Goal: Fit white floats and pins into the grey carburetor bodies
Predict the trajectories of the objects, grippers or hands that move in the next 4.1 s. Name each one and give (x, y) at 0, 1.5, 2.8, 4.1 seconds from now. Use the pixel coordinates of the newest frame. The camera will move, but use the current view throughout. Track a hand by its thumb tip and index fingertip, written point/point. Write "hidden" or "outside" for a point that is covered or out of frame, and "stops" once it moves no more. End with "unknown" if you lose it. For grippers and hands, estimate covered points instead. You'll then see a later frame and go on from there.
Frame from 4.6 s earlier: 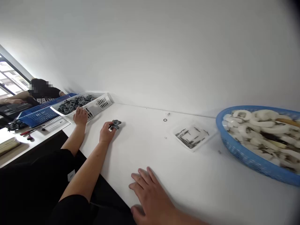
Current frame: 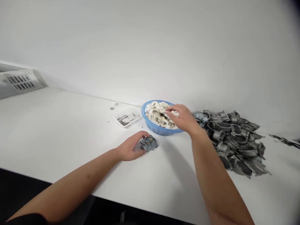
white plastic float: hidden (152, 135) (149, 141) (148, 142)
left hand: (144, 151)/(150, 137) (143, 146)/(145, 131) (149, 155)/(152, 137) (148, 148)/(150, 138)
right hand: (164, 113)/(164, 109) (153, 141)/(154, 139) (148, 150)/(151, 133) (152, 146)/(151, 139)

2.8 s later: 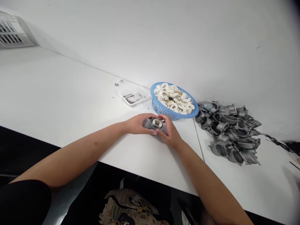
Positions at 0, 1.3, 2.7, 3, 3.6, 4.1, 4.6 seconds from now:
clear plastic tray of pins: (134, 97) (134, 97) (134, 97) (134, 97) (135, 98) (134, 101) (135, 103)
left hand: (157, 134)/(160, 118) (156, 129)/(158, 119) (110, 84)/(109, 80) (139, 113)/(136, 104) (131, 108)/(127, 107) (132, 113)/(126, 111) (133, 118)/(127, 111)
right hand: (156, 130)/(159, 115) (161, 126)/(161, 120) (156, 129)/(161, 122) (157, 129)/(165, 116) (157, 130)/(161, 122) (156, 130)/(159, 121) (156, 130)/(158, 120)

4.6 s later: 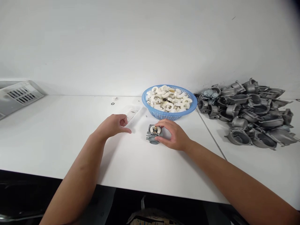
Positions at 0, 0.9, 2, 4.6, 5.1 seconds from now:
left hand: (132, 132)/(124, 127) (139, 121)/(130, 122) (66, 100)/(88, 107) (109, 158)/(113, 143) (147, 170)/(146, 140)

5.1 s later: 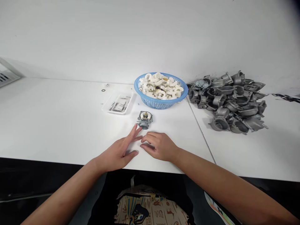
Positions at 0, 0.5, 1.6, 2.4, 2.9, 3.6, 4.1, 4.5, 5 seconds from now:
thin metal pin: hidden (139, 143) (134, 151) (136, 149) hidden hidden (153, 136) (152, 138) (156, 123)
left hand: (136, 152)/(136, 125) (132, 153)/(135, 127) (147, 121)/(150, 111) (146, 121)/(148, 112) (147, 121)/(148, 113) (144, 122)/(146, 114) stops
right hand: (142, 146)/(142, 144) (139, 145)/(142, 143) (141, 147)/(139, 150) (135, 150)/(137, 148) (137, 150)/(136, 152) (157, 137)/(153, 140) (152, 137)/(154, 135) (154, 137)/(153, 139) (160, 127)/(159, 128)

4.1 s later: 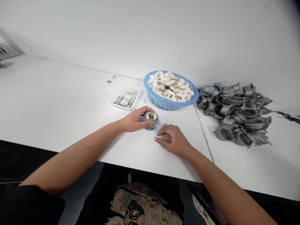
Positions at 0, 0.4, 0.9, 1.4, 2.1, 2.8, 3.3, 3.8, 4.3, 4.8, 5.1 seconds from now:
thin metal pin: (157, 137) (156, 138) (162, 124) (155, 113) (154, 119) (154, 120) (154, 121) (154, 122) (154, 121) (152, 122) (151, 122)
right hand: (157, 138)/(159, 135) (159, 138)/(157, 140) (167, 129)/(165, 129) (161, 116)/(157, 116) (160, 120)/(157, 121) (159, 121)/(156, 121) (160, 122)/(157, 123) (159, 123)/(157, 123) (158, 122)/(157, 121) (156, 124)/(158, 115) (156, 122)/(157, 118)

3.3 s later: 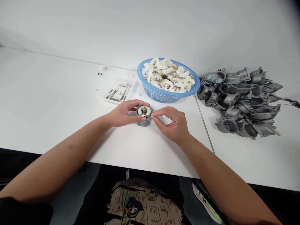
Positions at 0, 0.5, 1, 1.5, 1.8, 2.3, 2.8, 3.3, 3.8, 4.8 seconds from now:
grey carburetor body: (144, 116) (144, 116) (144, 116) (144, 117) (144, 116) (144, 117) (143, 117) (143, 115) (146, 116) (155, 121)
white plastic float: (144, 111) (144, 111) (144, 110) (144, 112) (144, 111) (144, 111) (143, 112) (143, 110) (147, 111) (156, 117)
right hand: (156, 116)/(152, 118) (154, 117)/(152, 118) (154, 116)/(152, 116) (152, 118)/(152, 109) (151, 116)/(151, 112) (151, 116)/(150, 118) (146, 117)/(152, 110) (144, 128)/(150, 104) (145, 130)/(147, 103) (153, 133)/(152, 107)

